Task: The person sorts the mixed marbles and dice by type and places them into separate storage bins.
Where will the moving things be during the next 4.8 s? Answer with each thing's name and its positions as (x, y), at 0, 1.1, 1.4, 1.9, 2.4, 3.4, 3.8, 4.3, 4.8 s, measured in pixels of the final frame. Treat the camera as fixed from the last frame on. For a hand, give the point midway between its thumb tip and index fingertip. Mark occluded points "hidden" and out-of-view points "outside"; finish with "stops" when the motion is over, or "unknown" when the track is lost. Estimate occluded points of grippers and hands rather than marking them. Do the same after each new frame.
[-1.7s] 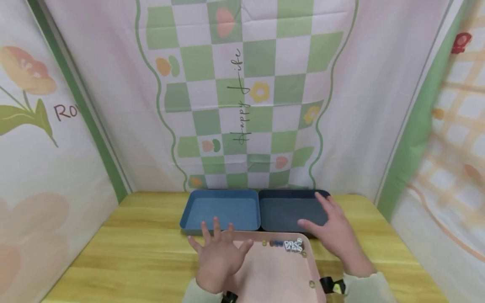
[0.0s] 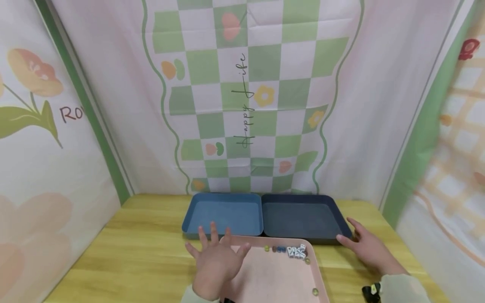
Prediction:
left hand: (249, 237) (248, 240) (248, 240) (253, 237) (271, 239) (273, 257) (277, 251) (283, 247) (279, 249)

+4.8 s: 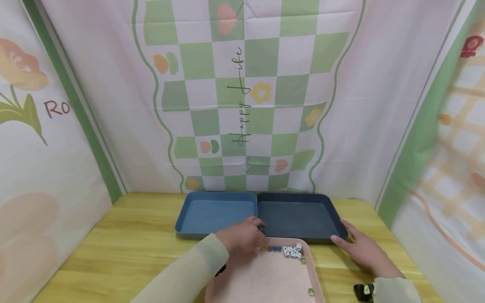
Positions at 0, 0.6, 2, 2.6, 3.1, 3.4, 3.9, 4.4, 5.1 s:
yellow glass marble: hidden (260, 246) hidden (255, 234) (244, 224) (233, 217) (208, 206) (199, 205) (191, 212)
left hand: (275, 249) (272, 249) (273, 249) (266, 237) (255, 226) (243, 217) (219, 207) (209, 206) (204, 200)

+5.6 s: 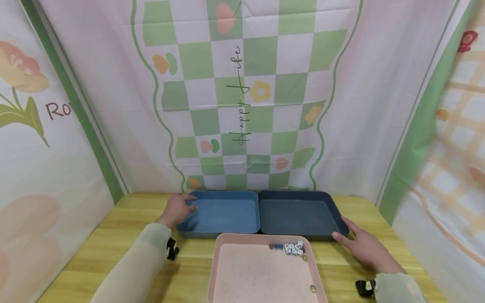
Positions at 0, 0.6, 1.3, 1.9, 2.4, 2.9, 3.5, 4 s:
left hand: (207, 203) (211, 206) (237, 212) (277, 234) (304, 254) (316, 274) (318, 282) (320, 288)

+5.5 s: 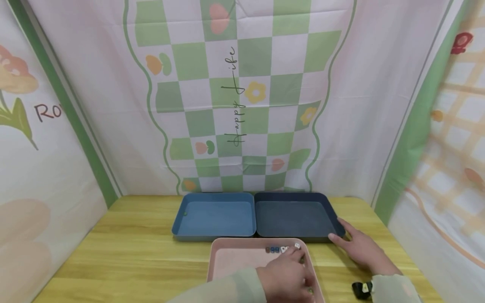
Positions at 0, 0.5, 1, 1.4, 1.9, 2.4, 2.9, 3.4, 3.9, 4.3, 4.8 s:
yellow glass marble: (311, 290) hidden hidden hidden hidden (300, 271) (284, 258) (261, 235) (230, 223) (210, 213) (196, 213)
left hand: (325, 296) (323, 291) (321, 287) (320, 287) (317, 282) (310, 271) (293, 260) (271, 238) (240, 224) (222, 215) (207, 214)

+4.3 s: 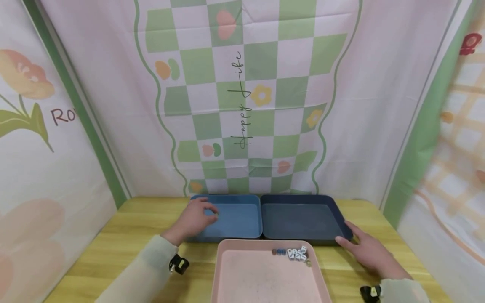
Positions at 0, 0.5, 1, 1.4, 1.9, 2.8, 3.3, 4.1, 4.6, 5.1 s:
yellow glass marble: (217, 214) (202, 214) (191, 217) (191, 218) (189, 227) stops
left hand: (228, 216) (214, 215) (202, 217) (201, 219) (197, 212) (199, 213) (210, 210) (251, 221) (276, 235) (283, 251)

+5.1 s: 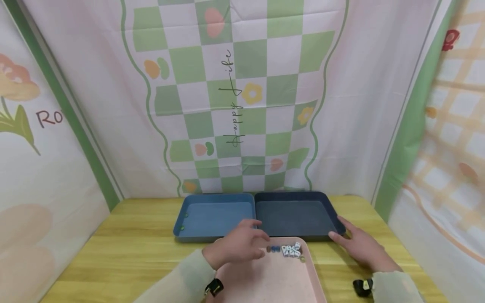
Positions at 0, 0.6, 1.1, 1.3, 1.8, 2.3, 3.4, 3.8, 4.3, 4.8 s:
reddish-brown glass marble: (268, 249) (268, 249) (268, 249) (267, 250) hidden hidden (259, 247) (252, 240) (243, 232) (217, 216)
left hand: (277, 248) (278, 252) (280, 252) (278, 253) (276, 251) (276, 249) (276, 250) (270, 245) (253, 233) (229, 217)

